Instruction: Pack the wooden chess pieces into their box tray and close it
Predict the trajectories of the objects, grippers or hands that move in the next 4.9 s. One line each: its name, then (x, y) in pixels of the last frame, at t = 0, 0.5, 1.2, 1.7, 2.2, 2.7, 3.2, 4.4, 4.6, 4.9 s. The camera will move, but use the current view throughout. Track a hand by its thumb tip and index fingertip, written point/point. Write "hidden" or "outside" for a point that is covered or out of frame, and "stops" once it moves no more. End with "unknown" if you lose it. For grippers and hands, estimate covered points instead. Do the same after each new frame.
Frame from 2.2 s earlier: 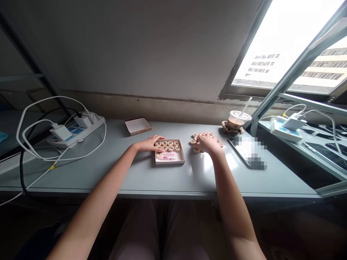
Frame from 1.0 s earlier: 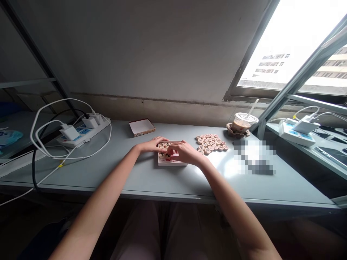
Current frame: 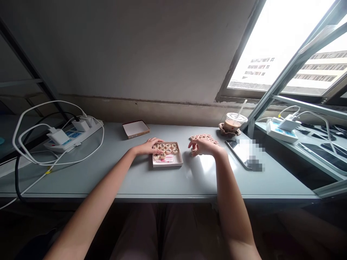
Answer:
round wooden chess piece, black character: (194, 152) (180, 147) (170, 155) stops
round wooden chess piece, black character: hidden hidden hidden (195, 149) (181, 148) (177, 153) (175, 156) stops
left hand: (163, 153)/(165, 143) (165, 154)/(165, 143) (165, 153)/(165, 143) (171, 152)/(167, 143) (171, 153)/(168, 143) (171, 153)/(168, 144) (168, 148)/(168, 143) (159, 143)/(157, 145) stops
right hand: (193, 155)/(190, 150) (179, 150)/(179, 148) (172, 157)/(173, 157) (198, 150)/(196, 147) (181, 149)/(182, 147) (177, 158)/(178, 155) (189, 145)/(190, 143) (162, 162)/(157, 158) (163, 160)/(164, 162) (162, 161)/(161, 163)

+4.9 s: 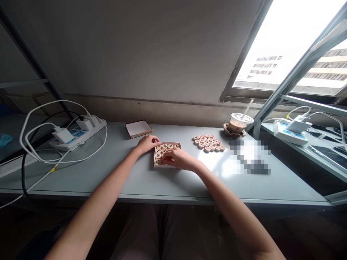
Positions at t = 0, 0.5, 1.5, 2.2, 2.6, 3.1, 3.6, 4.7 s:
round wooden chess piece, black character: hidden (203, 149) (165, 160) stops
round wooden chess piece, black character: hidden hidden hidden (196, 143) (187, 142) (172, 159) (172, 162) (172, 162)
right hand: (165, 161)/(164, 163) (201, 144)/(203, 143) (170, 162)/(170, 165) (199, 142)/(198, 144) (186, 144)/(188, 143) (175, 161)/(171, 158) (175, 154)/(175, 156) (182, 167)/(178, 161)

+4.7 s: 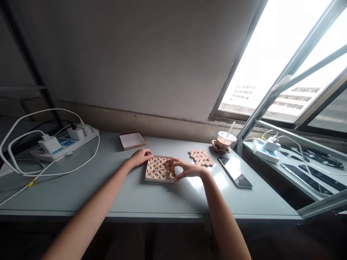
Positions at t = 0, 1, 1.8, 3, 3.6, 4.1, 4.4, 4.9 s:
round wooden chess piece, red character: hidden hidden hidden hidden (190, 157) (168, 155) (163, 158) (161, 158)
left hand: (154, 155)/(152, 157) (154, 156)/(152, 158) (154, 156)/(153, 157) (160, 159)/(158, 160) (160, 159)/(158, 160) (161, 162)/(159, 161) (160, 158)/(159, 160) (160, 157)/(160, 160)
right hand: (174, 181)/(170, 175) (171, 171)/(169, 169) (188, 154)/(187, 157) (192, 160)/(188, 158) (191, 159)/(185, 157) (167, 156)/(167, 153) (163, 160)/(163, 156) (162, 161)/(163, 157)

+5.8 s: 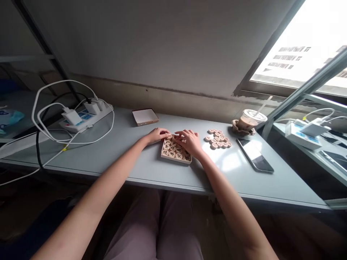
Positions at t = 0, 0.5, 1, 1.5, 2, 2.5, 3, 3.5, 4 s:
round wooden chess piece, red character: hidden hidden (209, 138) (197, 133) (187, 139) (182, 136) (184, 136) (183, 136) (179, 133)
left hand: (171, 134)/(172, 135) (171, 133)/(172, 135) (168, 132)/(163, 136) (169, 138)/(161, 143) (169, 137)/(161, 143) (169, 137)/(162, 142) (168, 137)/(163, 143) (168, 137)/(162, 143) (167, 136)/(160, 141)
right hand: (176, 136)/(176, 133) (175, 137)/(176, 135) (207, 135)/(207, 134) (195, 134)/(198, 134) (183, 138)/(184, 133) (186, 135)/(187, 139) (184, 137)/(186, 144) (182, 139)/(186, 147) (209, 137)/(209, 135)

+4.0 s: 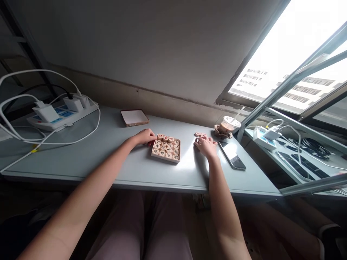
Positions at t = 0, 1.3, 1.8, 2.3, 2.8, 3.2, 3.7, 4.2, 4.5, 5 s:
round wooden chess piece, red character: (197, 142) (176, 142) (178, 137) stops
round wooden chess piece, red character: hidden hidden (202, 152) (200, 151) (171, 140) (162, 136) stops
round wooden chess piece, red character: hidden hidden hidden hidden hidden hidden (195, 136) (173, 135) (169, 137) (168, 137)
right hand: (195, 142)/(195, 140) (176, 142)/(176, 140) (197, 141)/(199, 142) (200, 152)/(201, 150) (170, 141)/(170, 140) (166, 135)/(166, 133) (196, 136)/(196, 135) (174, 136)/(174, 134) (168, 140)/(169, 138) (167, 139)/(170, 139)

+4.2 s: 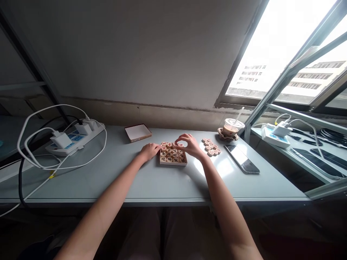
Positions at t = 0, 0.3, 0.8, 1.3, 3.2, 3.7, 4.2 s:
left hand: (162, 146)/(159, 154) (161, 146)/(158, 153) (161, 146)/(159, 154) (160, 145)/(158, 154) (161, 147)/(159, 152) (161, 152)/(157, 159) (164, 153)/(155, 159)
right hand: (176, 146)/(177, 144) (171, 150)/(172, 148) (170, 149)/(173, 149) (196, 143)/(200, 137) unknown

